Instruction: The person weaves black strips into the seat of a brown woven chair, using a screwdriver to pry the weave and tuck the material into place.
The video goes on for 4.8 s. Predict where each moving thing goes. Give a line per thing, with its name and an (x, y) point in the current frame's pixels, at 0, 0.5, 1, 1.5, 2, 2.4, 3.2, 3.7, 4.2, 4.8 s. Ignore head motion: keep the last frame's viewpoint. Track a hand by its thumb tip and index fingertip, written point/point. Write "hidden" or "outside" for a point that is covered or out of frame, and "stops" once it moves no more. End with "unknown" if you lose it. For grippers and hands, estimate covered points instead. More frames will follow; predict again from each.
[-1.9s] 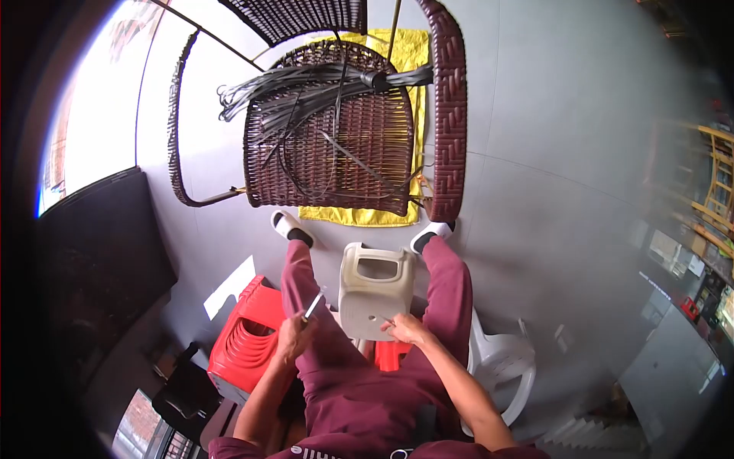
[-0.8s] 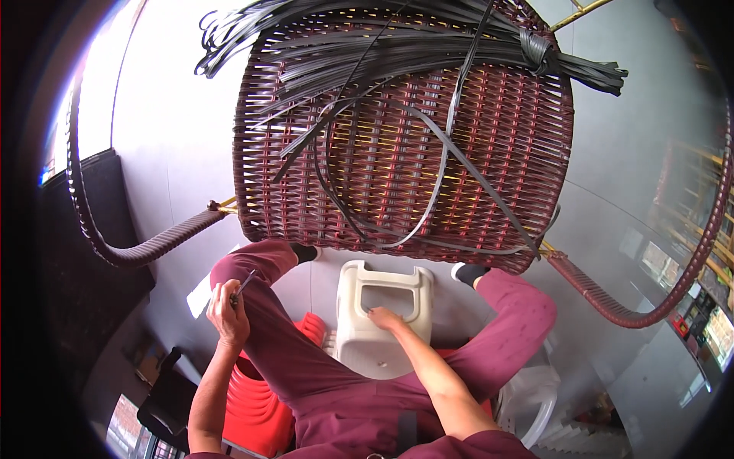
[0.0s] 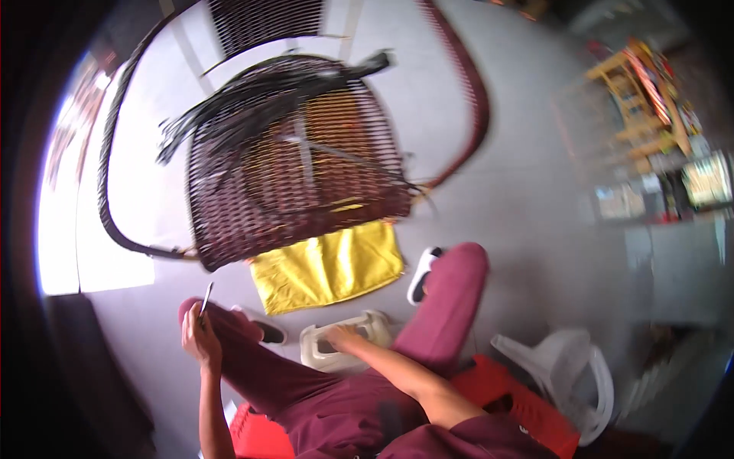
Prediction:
brown woven chair: (296, 161) (296, 161) (296, 161) (296, 161) (296, 161) (296, 161) (285, 157) stops
yellow and black screwdriver: (204, 308) (194, 282) (200, 275) (205, 295) (171, 330) (132, 286) (133, 253) (132, 293) (291, 317) (328, 307)
small reddish snips: hidden (486, 313) (527, 345) (504, 349) (520, 306) (529, 188) (478, 165) (413, 238) (377, 278) (377, 275)
left hand: (202, 313)/(197, 306) (198, 289)/(191, 282) (202, 281)/(196, 274) (206, 302)/(197, 295) (186, 317)/(172, 299) (142, 273)/(121, 259) (144, 247)/(130, 238) (137, 278)/(122, 268) (299, 324)/(300, 325) (340, 331)/(337, 326)
right hand: (330, 338)/(327, 336) (476, 309)/(486, 303) (522, 341)/(521, 341) (500, 349)/(501, 352) (511, 303)/(505, 302) (514, 178)/(503, 169) (471, 151)/(459, 147) (492, 185)/(484, 176) (375, 281)/(378, 282) (317, 322)/(311, 322)

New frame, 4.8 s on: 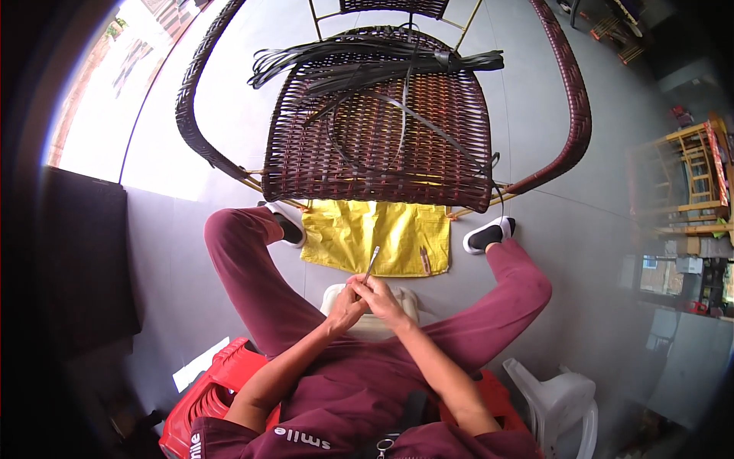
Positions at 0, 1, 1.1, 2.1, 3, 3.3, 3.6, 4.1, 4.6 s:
bundle of black strips: (373, 67) (373, 67) (373, 67) (370, 66) (99, 89) (67, 272) (127, 273) (210, 252) (210, 252)
yellow and black screwdriver: (368, 272) (388, 238) stops
long black strip: (436, 130) (436, 130) (436, 130) (379, 316) (359, 294) (362, 296) (365, 297) (373, 298) (371, 297)
left hand: (371, 299)/(369, 293) (313, 155)/(301, 134) (311, 154)/(299, 135) (407, 81)/(405, 38) unknown
right hand: (354, 282)/(347, 281) (434, 116)/(433, 111) (417, 94)/(436, 93) (384, 325)/(387, 325) (370, 311)/(371, 309) (374, 312)/(376, 310) (376, 314)/(378, 311) stops

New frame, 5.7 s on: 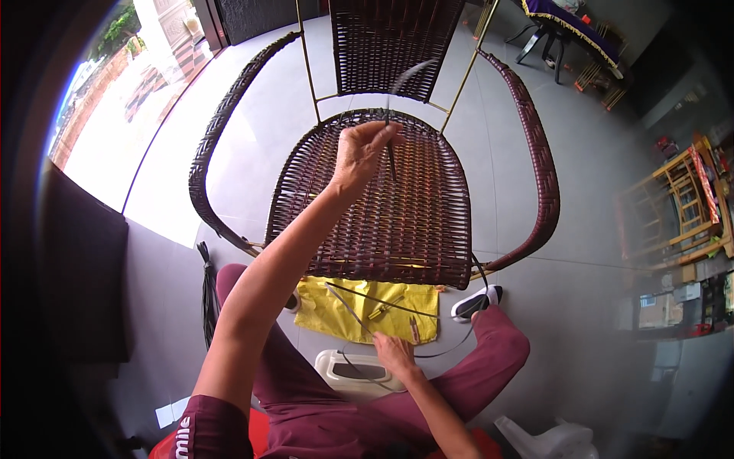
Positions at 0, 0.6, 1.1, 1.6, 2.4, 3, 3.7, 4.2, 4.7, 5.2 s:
yellow and black screwdriver: (382, 310) (382, 310) (382, 310) hidden hidden hidden (583, 254) (578, 198) (586, 199) (580, 209)
long black strip: (369, 329) (393, 354) (397, 305) hidden hidden (361, 301) (361, 301) (361, 301) hidden hidden
short black weaving strip: (388, 124) (387, 224) (370, 225) (380, 198) (376, 210) (377, 220) (403, 134) stops
left hand: (393, 125)/(402, 128) (375, 228)/(387, 238) (351, 230)/(357, 249) (345, 251)/(351, 269) (350, 246)/(356, 263) (359, 229)/(363, 247) (187, 233)/(179, 219) (222, 175)/(216, 182) (216, 163)/(211, 167) (208, 184)/(204, 190)
right hand: (373, 338)/(376, 338) (395, 328)/(393, 320) (407, 329)/(406, 330) (398, 315)/(400, 304) (385, 310)/(385, 298) (390, 314)/(385, 306) (585, 223)/(576, 224) (544, 189)/(555, 202) (554, 182)/(561, 186) (548, 193)/(556, 197)

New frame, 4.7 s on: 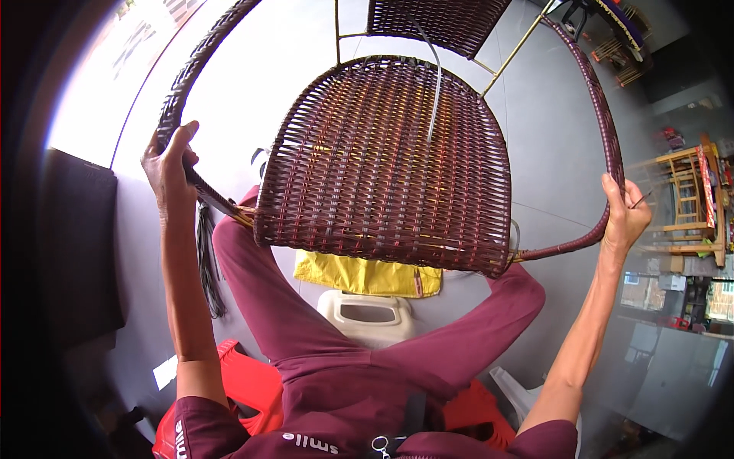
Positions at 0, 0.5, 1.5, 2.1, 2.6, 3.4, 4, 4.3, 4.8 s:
brown woven chair: (388, 163) (396, 147) stops
yellow and black screwdriver: (637, 203) (638, 201) (448, 260) (438, 242) (475, 168) (454, 158) (440, 170) (448, 199) (460, 162)
short black weaving strip: (438, 86) (438, 86) (426, 110) (432, 53) (428, 154) (421, 152) (428, 165) (417, 193) (415, 191)
left hand: (192, 123)/(187, 128) (183, 151)/(180, 159) (437, 87)/(438, 95) outside/(449, 16) (409, 193)/(424, 215) (425, 185)/(426, 198) (437, 127)/(438, 136) (425, 153)/(425, 162) (419, 153)/(421, 164)
right hand: (605, 174)/(609, 177) (600, 185)/(605, 189) (431, 276)/(435, 268) (435, 258)/(421, 240) (473, 200)/(474, 174) (432, 175)/(430, 173) (429, 194)/(432, 173) (448, 223)/(448, 201) (458, 186)/(459, 169)

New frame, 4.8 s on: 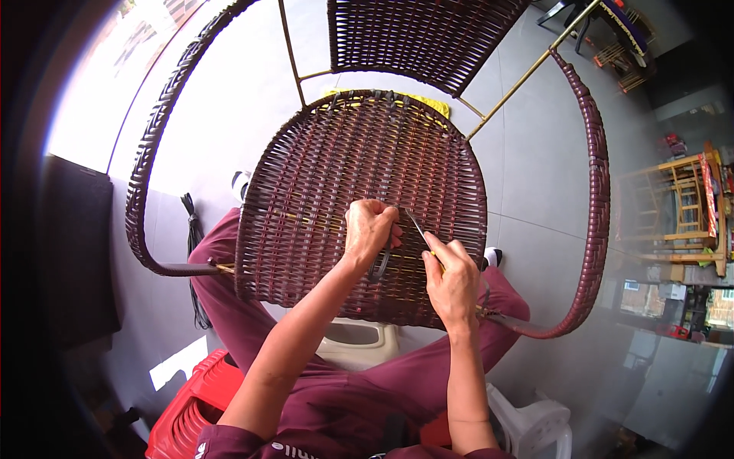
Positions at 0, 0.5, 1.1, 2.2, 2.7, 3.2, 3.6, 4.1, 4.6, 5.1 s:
yellow and black screwdriver: (427, 240) (416, 232) (411, 230) (417, 224) (413, 221) (411, 219) stops
short black weaving strip: (382, 259) (383, 259) (385, 260) (396, 233) (391, 242) (397, 230) (396, 205) (395, 208) (395, 227) (396, 210)
right hand: (428, 255)/(430, 236) (414, 250)/(417, 230) (414, 256)/(417, 233) (419, 244)/(424, 224) (415, 244)/(419, 224) (415, 245)/(418, 225) (415, 245)/(417, 225) (415, 245)/(417, 225) (418, 243)/(423, 222) (414, 238)/(419, 218)

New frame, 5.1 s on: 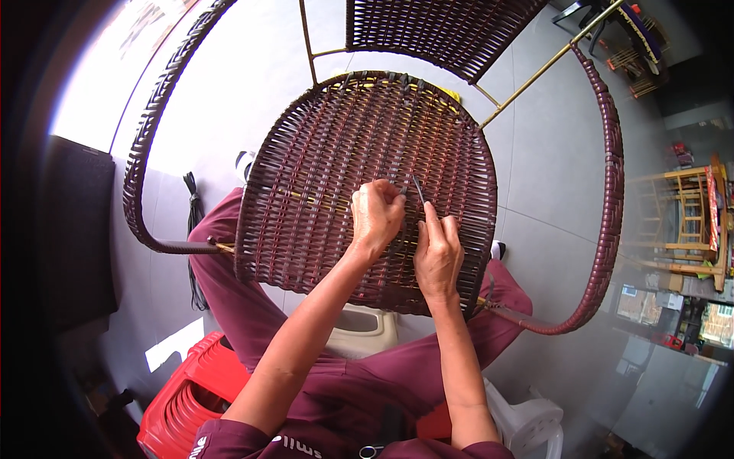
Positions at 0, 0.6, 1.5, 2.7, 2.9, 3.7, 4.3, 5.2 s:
short black weaving strip: (404, 195) (404, 191) (404, 207) (402, 227) (404, 221) (393, 248) (395, 245) (403, 228)

